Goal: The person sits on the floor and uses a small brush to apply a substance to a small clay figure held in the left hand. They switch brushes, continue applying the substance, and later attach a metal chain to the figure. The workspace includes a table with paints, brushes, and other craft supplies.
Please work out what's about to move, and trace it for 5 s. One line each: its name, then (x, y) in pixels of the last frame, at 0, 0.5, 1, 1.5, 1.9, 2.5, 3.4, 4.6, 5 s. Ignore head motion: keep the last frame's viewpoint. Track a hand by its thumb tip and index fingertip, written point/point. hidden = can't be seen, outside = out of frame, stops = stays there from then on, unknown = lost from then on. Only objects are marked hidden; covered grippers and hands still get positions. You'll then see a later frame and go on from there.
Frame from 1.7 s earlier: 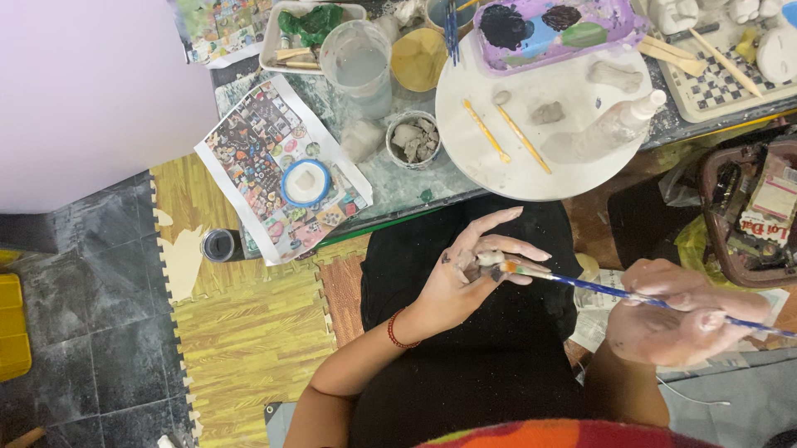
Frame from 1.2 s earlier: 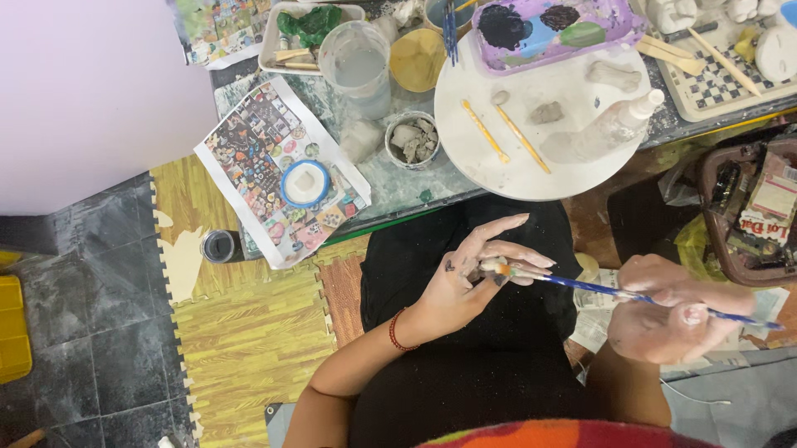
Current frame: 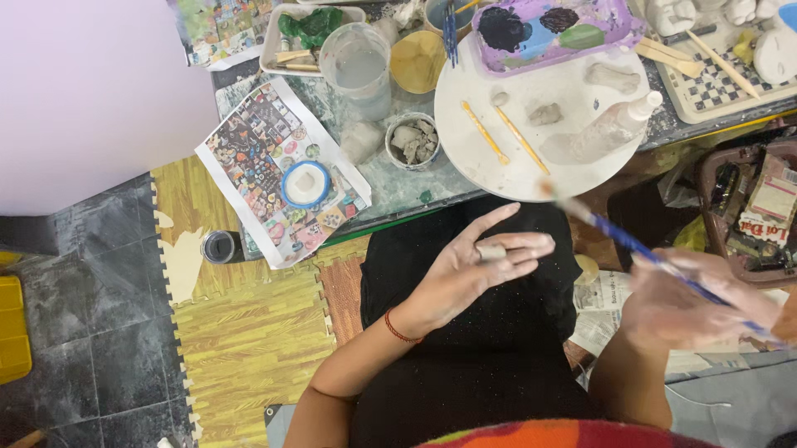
blue-handled paintbrush: (660, 263) (525, 219) (530, 226) (570, 226) (579, 233) (555, 224) (585, 226) (545, 231) (552, 222)
small clay figure: (491, 253) (492, 255) (498, 265) (517, 257) (518, 259) (534, 269) (512, 268) (529, 285) (536, 288)
left hand: (505, 262)/(517, 205) (462, 231)/(509, 212) (477, 246)/(513, 212) (511, 272)/(517, 257) (510, 269)/(513, 254) (509, 284)/(483, 224) (515, 289)/(512, 264) (511, 293)/(521, 283) (518, 297)/(525, 288)
right hand: (689, 311)/(684, 269) (492, 276)/(531, 267) (497, 279)/(544, 286) (511, 268)/(565, 286) (510, 269)/(558, 286) (549, 266)/(581, 268) (562, 270)/(576, 281) (544, 297)/(574, 276) (550, 305)/(582, 283)

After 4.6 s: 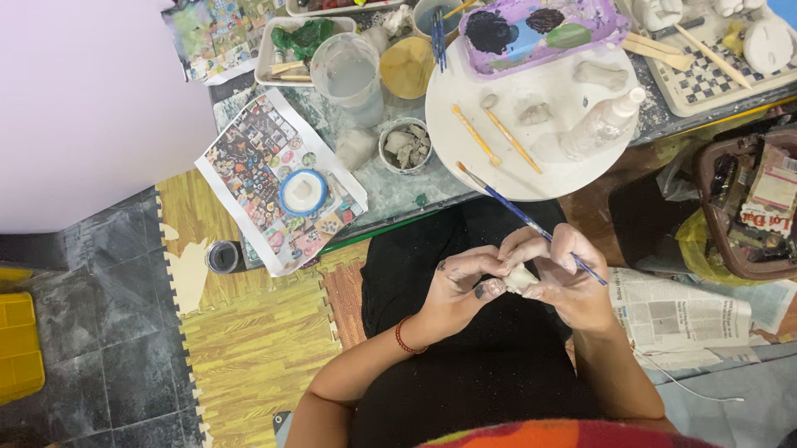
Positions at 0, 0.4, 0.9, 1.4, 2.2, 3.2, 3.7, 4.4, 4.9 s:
blue-handled paintbrush: (532, 224) (539, 215) (537, 220) (582, 241) (602, 281) (618, 296) (593, 314) (613, 304) (620, 293)
small clay figure: (519, 279) (526, 281) (495, 270) (476, 253) (473, 252) (472, 247) (470, 250) (474, 275) (482, 282)
left hand: (502, 288)/(512, 278) (510, 292)/(516, 283) (453, 216)/(527, 230) (442, 234)/(501, 198) (447, 236)/(499, 198) (453, 236)/(497, 193) (454, 235)/(494, 192) (448, 241)/(505, 191) (494, 290)/(506, 198)
right hand: (533, 289)/(563, 268) (540, 297)/(572, 274) (497, 287)/(542, 286) (601, 300)/(591, 273) (610, 283)/(621, 266) (618, 293)/(635, 278) (590, 307)/(581, 302) (634, 296)/(626, 288) (631, 290)/(626, 278)

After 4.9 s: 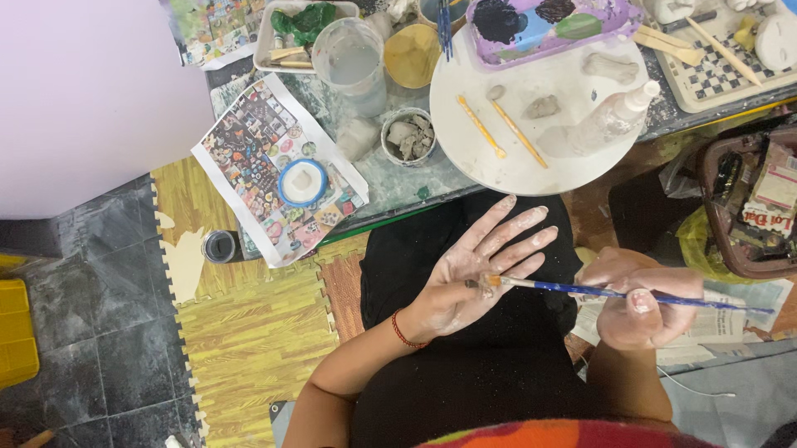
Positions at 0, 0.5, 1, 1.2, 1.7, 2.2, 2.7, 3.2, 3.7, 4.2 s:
blue-handled paintbrush: (625, 295) (619, 310) (626, 315) (628, 319) (543, 280) (522, 250) (524, 263) (561, 234) (613, 301) (576, 331)
small clay figure: (486, 283) (477, 284) (476, 286) (476, 287) (481, 279) (483, 279) (484, 287) (487, 276) (468, 269) (470, 269)
left hand: (498, 291)/(512, 197) (481, 295)/(505, 196) (461, 288)/(495, 197) (463, 290)/(497, 197) (444, 252)/(512, 190) (437, 246)/(503, 189) (445, 236)/(501, 184) (479, 243)/(538, 214) (471, 259)/(527, 199) (485, 258)/(522, 196)
right hand: (637, 293)/(632, 280) (628, 315)/(618, 305) (636, 318)/(627, 308) (616, 320)/(601, 301) (529, 293)/(515, 292) (480, 306)/(523, 294) (482, 305)/(530, 304) (506, 264)/(546, 268) (599, 312)/(600, 292) (563, 334)/(568, 317)

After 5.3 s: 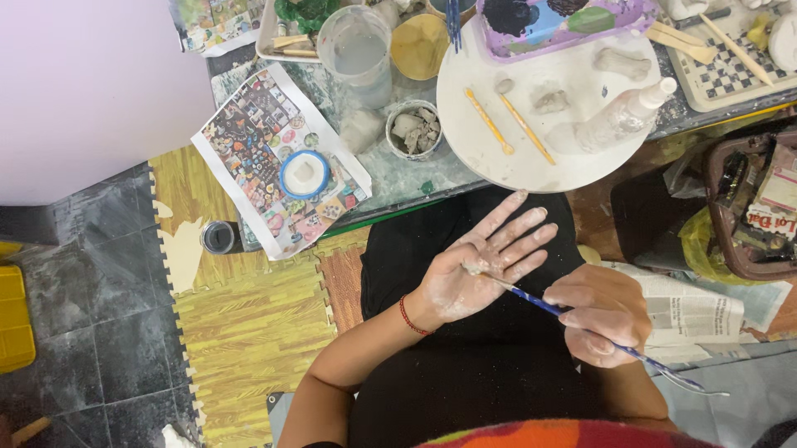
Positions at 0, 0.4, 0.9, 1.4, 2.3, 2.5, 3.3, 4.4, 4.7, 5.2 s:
blue-handled paintbrush: (585, 326) (598, 326) (600, 321) (584, 290) (578, 234) (605, 235) (622, 267) (652, 244) (642, 240) (638, 234)
small clay figure: (474, 265) (480, 265) (467, 266) (466, 266) (497, 251) (513, 251) (515, 266) (499, 197) (487, 150) (478, 146)
left hand: (485, 263)/(525, 193) (484, 269)/(526, 200) (465, 265)/(528, 199) (447, 233)/(519, 190) (464, 235)/(521, 215) (508, 263)/(511, 242) (510, 274)/(524, 266) (491, 213)/(499, 185) (474, 165)/(489, 135) (479, 157)/(480, 146)
right hand: (593, 338)/(573, 308) (594, 325)/(590, 308) (610, 336)/(583, 310) (575, 302)/(572, 293) (501, 264)/(548, 283) (515, 266)/(572, 288) (546, 294)/(572, 303) (604, 287)/(595, 277) (603, 288)/(589, 275) (605, 280)/(590, 259)

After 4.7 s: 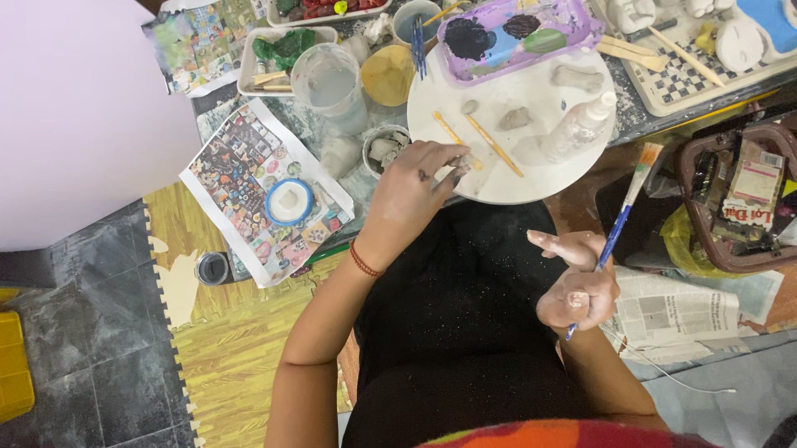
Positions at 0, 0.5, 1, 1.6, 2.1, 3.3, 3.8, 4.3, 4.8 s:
blue-handled paintbrush: (611, 240) (606, 234) (603, 234) (600, 235) (593, 232) (577, 226) (573, 227) (565, 230) (612, 241)
small clay figure: (463, 163) (457, 159) (459, 158) (461, 161) (470, 163) (467, 165) (469, 167) (472, 172) (506, 240)
left hand: (453, 178)/(464, 150) (459, 170)/(459, 159) (458, 164)/(460, 148) (459, 169)/(462, 152) (461, 177)/(471, 153) (451, 179)/(474, 144) (459, 175)/(477, 152) (468, 179)/(475, 154) (495, 243)/(503, 223)
right hand: (579, 288)/(567, 277) (579, 280)/(566, 261) (582, 281)/(565, 270) (576, 273)/(562, 267) (573, 271)/(557, 263) (558, 264)/(548, 266) (555, 260)/(545, 261) (549, 264)/(541, 263) (495, 272)/(555, 264)

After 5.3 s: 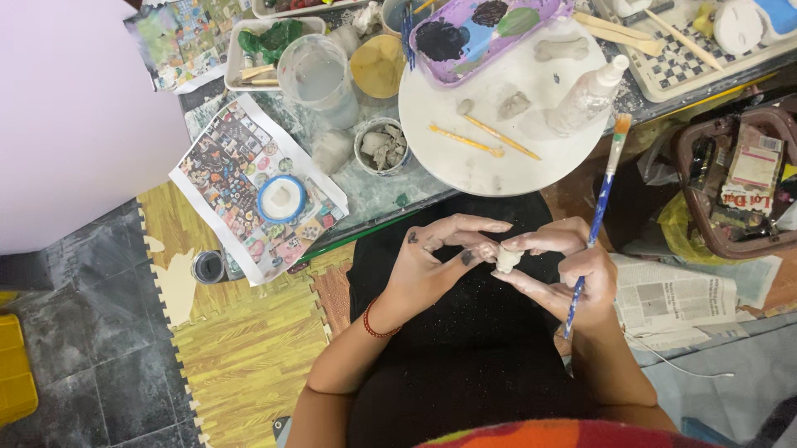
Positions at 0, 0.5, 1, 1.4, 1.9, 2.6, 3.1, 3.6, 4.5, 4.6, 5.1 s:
blue-handled paintbrush: (595, 225) (599, 239) (599, 247) (631, 232) (613, 228) (641, 234) (654, 238) (658, 291) (648, 289) stops
small clay figure: (507, 259) (509, 272) (506, 283) (502, 261) (476, 236) (471, 244) (470, 246) (476, 239) (472, 259) (474, 261) (476, 267)
left hand: (488, 256)/(499, 227) (493, 272)/(525, 266) (491, 283)/(515, 272) (490, 271)/(505, 250) (472, 251)/(477, 218) (469, 260)/(474, 224) (468, 262)/(465, 234) (471, 260)/(476, 224) (453, 275)/(485, 251) (458, 276)/(487, 252) (461, 283)/(488, 256)
right hand: (500, 274)/(559, 268) (502, 285)/(560, 283) (501, 300)/(564, 292) (510, 307)/(581, 277) (548, 291)/(574, 267) (693, 326)/(637, 268) (688, 326)/(642, 269) (663, 304)/(658, 285) (649, 275)/(649, 270) (651, 277)/(656, 271) (630, 287)/(679, 294)

